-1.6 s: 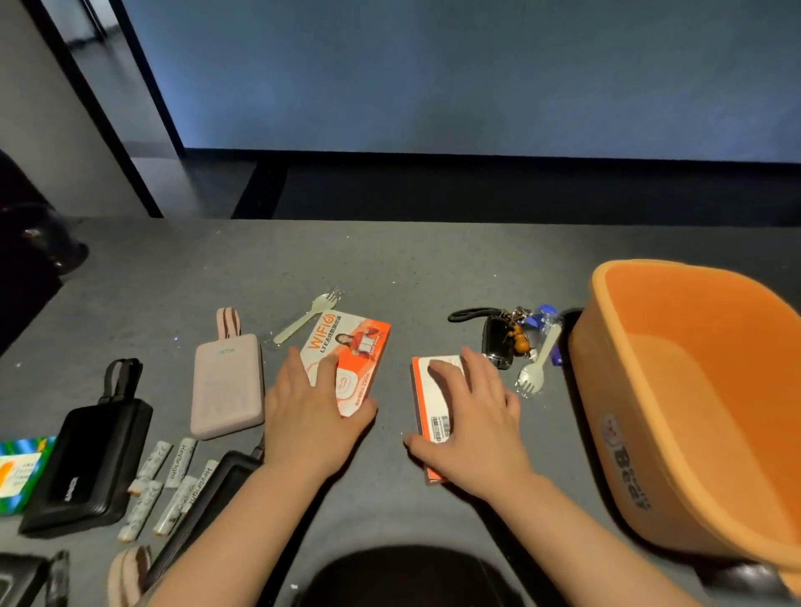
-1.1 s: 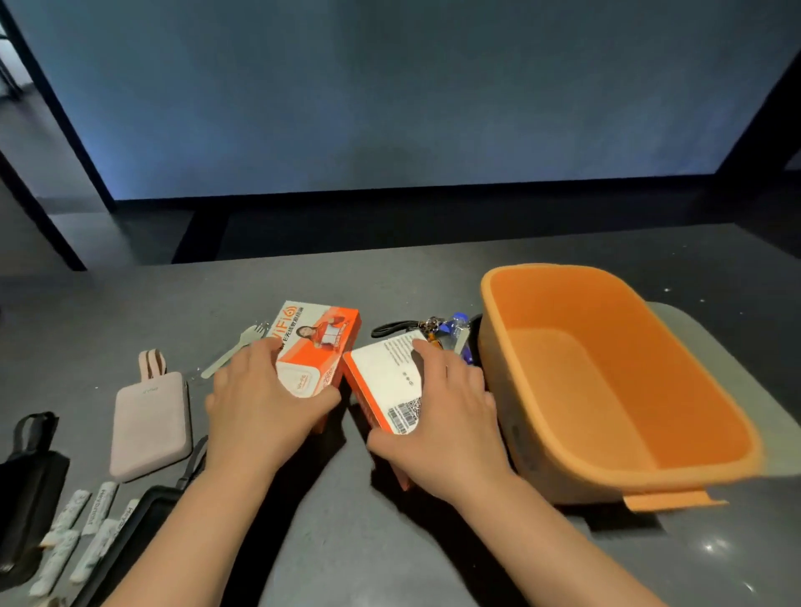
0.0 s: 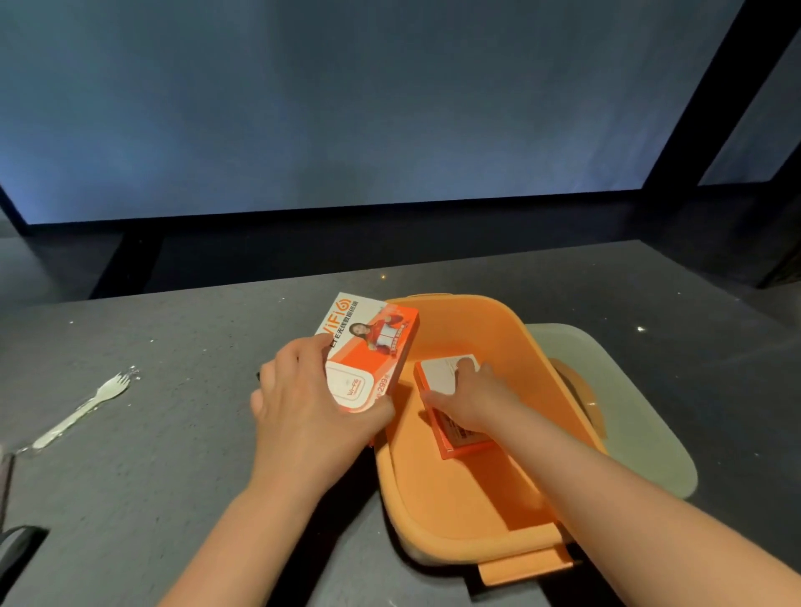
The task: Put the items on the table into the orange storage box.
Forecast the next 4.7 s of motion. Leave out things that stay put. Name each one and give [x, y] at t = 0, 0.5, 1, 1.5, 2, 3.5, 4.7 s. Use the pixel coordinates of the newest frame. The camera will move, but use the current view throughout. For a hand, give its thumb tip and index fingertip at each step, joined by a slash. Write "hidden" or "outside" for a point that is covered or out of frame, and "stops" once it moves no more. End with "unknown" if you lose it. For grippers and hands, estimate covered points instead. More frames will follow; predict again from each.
orange and white WiFi carton with portrait: [364, 350] [432, 348] [443, 395] [457, 387] [464, 384] stops
orange and white WiFi carton with QR codes: [454, 403] [473, 442] stops
bunch of keys with car fob and blue tags: [311, 382] [311, 382] [311, 382] [311, 382] [311, 382] [222, 526] [435, 422]
wrapped pale plastic fork: [342, 395] [342, 395] [342, 395] [342, 395] [342, 395] [290, 451] [497, 338]
left hand: [392, 397]/[336, 335] [456, 420]/[364, 322] [402, 433]/[370, 375] [398, 432]/[366, 374] [254, 407]/[262, 386] [252, 444]/[246, 425] [425, 357]/[432, 349]
right hand: [422, 387]/[461, 356] [467, 336]/[464, 332] [451, 364]/[467, 351] [432, 395]/[468, 351] [297, 437]/[286, 389] [302, 467]/[305, 452] [502, 349]/[513, 334]

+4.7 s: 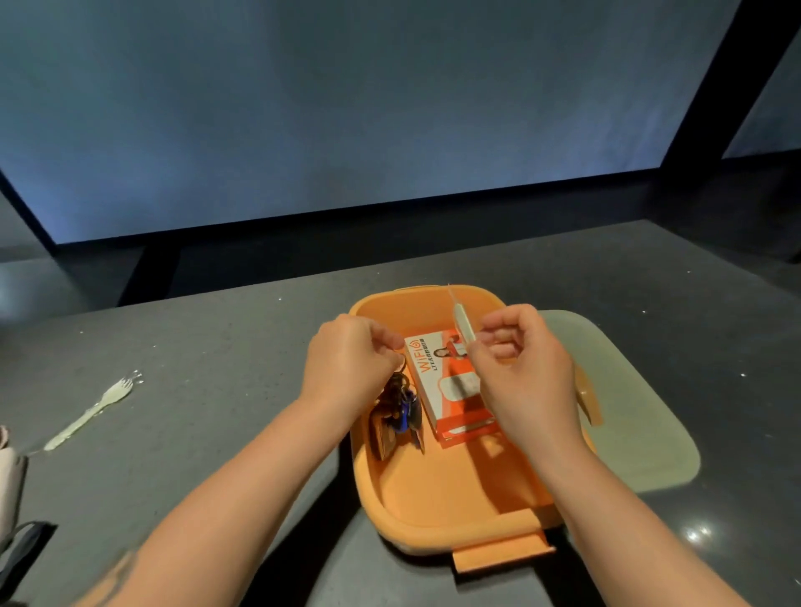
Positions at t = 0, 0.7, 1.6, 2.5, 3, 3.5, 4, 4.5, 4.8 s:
bunch of keys with car fob and blue tags: [397, 411] [407, 420] [297, 545] stops
wrapped pale plastic fork: [466, 325] [483, 345] [268, 455] stops
orange plastic storage box: [457, 423] [457, 423] [457, 423] [398, 532] [303, 569] [282, 530] [278, 511] [335, 472] [320, 479]
left hand: [401, 349]/[408, 340] [404, 368]/[406, 342] [373, 371]/[379, 331] [244, 523]/[260, 441] outside/[162, 513] outside/[221, 580] outside outside outside
right hand: [471, 336]/[482, 321] [483, 351]/[491, 350] [420, 394]/[421, 355] [348, 504]/[339, 439] outside [353, 572]/[343, 552] outside outside outside

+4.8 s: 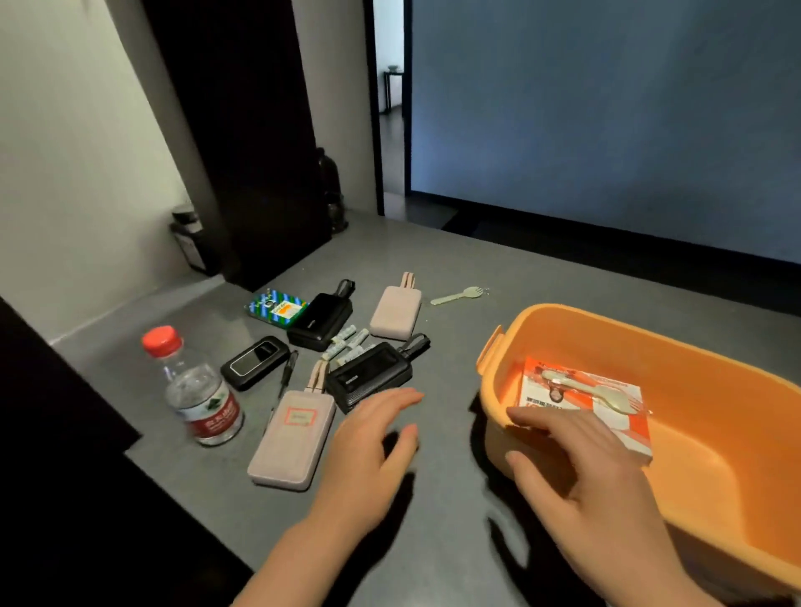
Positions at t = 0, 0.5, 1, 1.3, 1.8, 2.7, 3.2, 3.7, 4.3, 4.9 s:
black power bank with glossy panel: [369, 375] [359, 372] [400, 404] [400, 409] [404, 381] [699, 486] [677, 498] [675, 465] stops
pink power bank with red-bordered sticker: [293, 437] [298, 435] [302, 427] [305, 425] [334, 397] [600, 376] [600, 384] [613, 369] [677, 364] [715, 491]
left hand: [414, 427]/[426, 394] [324, 425]/[308, 373] [334, 428]/[311, 368] [342, 424]/[313, 367] [376, 421]/[364, 349] [640, 407]/[653, 318] [633, 412]/[652, 328] [657, 396]/[639, 288] [676, 399]/[684, 364] [593, 375]/[577, 371]
right hand: [509, 457]/[503, 422] [340, 364]/[352, 346] [373, 410]/[395, 373] [373, 404]/[410, 371] [375, 379]/[412, 322] [658, 463]/[714, 428] [643, 480]/[708, 439] [657, 347]/[638, 349] [659, 332]/[718, 323] [660, 459]/[725, 441]

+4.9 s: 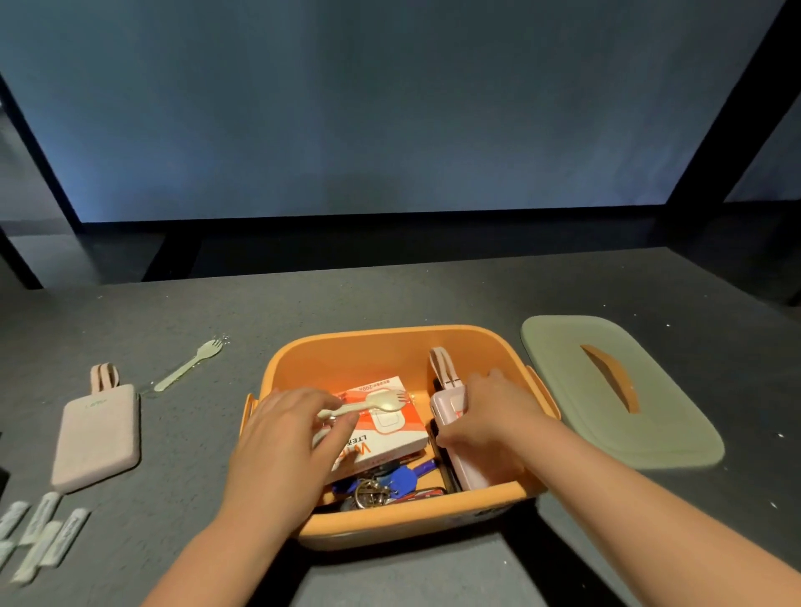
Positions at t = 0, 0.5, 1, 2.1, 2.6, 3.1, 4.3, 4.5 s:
pair of white batteries: [51, 543] [51, 543] hidden [101, 535] [177, 543] [189, 556] [157, 568] [156, 568]
pair of white batteries: [8, 534] [8, 534] [8, 534] hidden hidden hidden outside outside
single white battery: [40, 517] [40, 517] [40, 517] [29, 507] [63, 541] [103, 555] [109, 573] [109, 573]
left hand: [358, 411]/[345, 407] [353, 407]/[343, 408] [59, 555]/[74, 531] [36, 520]/[32, 469] [53, 596]/[65, 539] [102, 584]/[111, 535] outside/[96, 547] outside/[98, 554]
right hand: [435, 437]/[463, 390] [432, 438]/[465, 403] [131, 526]/[124, 488] [41, 585]/[80, 513] [123, 598]/[157, 520] outside/[163, 533] outside/[122, 541] outside/[120, 543]

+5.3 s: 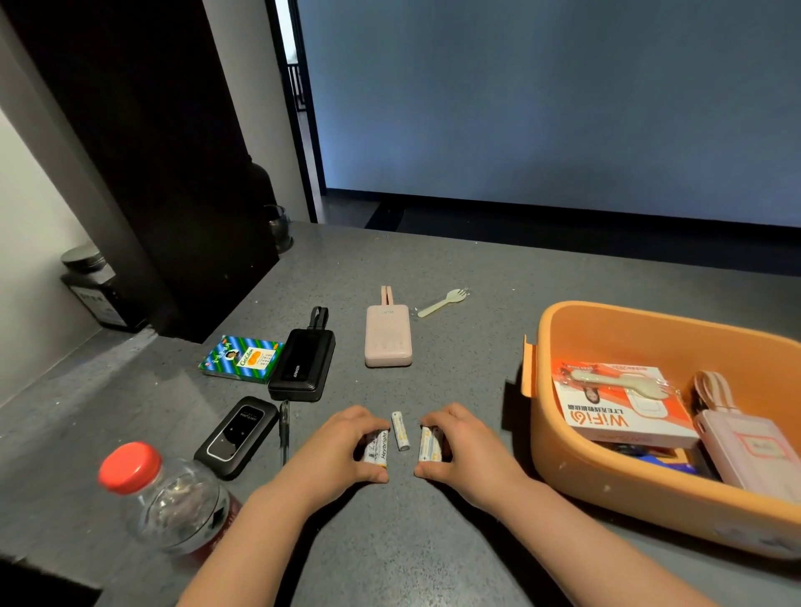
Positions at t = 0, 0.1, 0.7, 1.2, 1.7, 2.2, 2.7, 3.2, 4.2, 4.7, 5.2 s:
pair of white batteries: [429, 446] [432, 447] [718, 402] [701, 382] hidden hidden hidden [689, 405] stops
pair of white batteries: [376, 448] [375, 447] [603, 375] [661, 362] [659, 374] [688, 366] [700, 375] [700, 398] stops
left hand: [392, 476]/[396, 419] [392, 474]/[394, 420] [629, 414]/[620, 349] [687, 390]/[679, 332] [684, 403]/[680, 346] [717, 410]/[716, 347] [655, 362]/[657, 332] [651, 359]/[653, 342] [313, 452]/[319, 432] [324, 509]/[299, 439] [318, 483]/[303, 459]
right hand: [409, 467]/[416, 417] [413, 470]/[418, 419] [678, 426]/[692, 365] [685, 396]/[683, 367] [680, 390]/[671, 364] [665, 371]/[681, 394] [679, 384]/[717, 390] [686, 369]/[700, 387] [345, 415]/[334, 411] [204, 458]/[237, 401] [202, 473]/[229, 391]

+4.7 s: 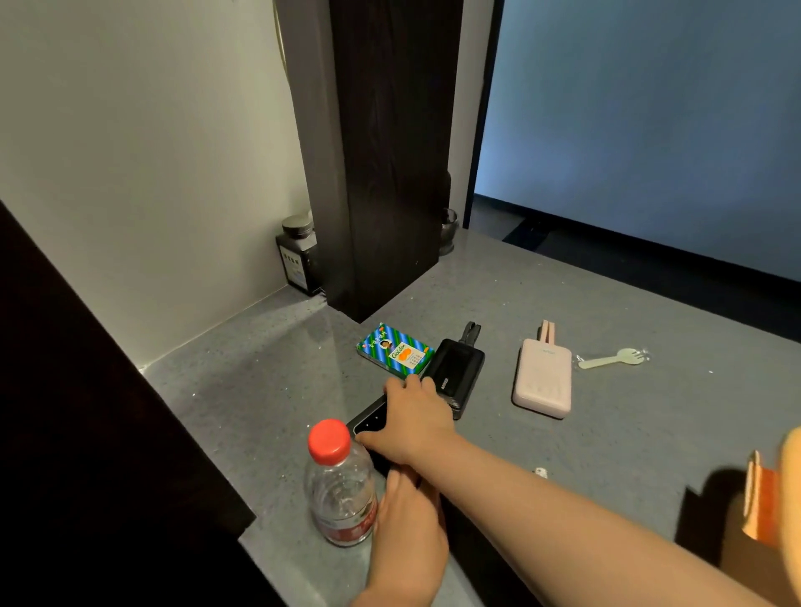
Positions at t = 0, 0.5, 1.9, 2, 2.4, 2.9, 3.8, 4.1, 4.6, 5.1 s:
single white battery: [541, 473] [541, 473] [541, 473] [541, 473] [541, 473] [541, 473] [541, 473] [541, 473] [541, 473] [545, 490]
black pocket WiFi hotspot: [373, 423] [378, 417] outside outside outside outside stops
left hand: [443, 535]/[438, 455] [442, 506]/[433, 475] outside outside outside outside outside outside [484, 474]/[488, 441] [470, 394]/[434, 358]
right hand: [352, 436]/[387, 392] [352, 452]/[385, 383] outside outside outside outside outside outside [563, 547]/[555, 497] [527, 506]/[532, 458]

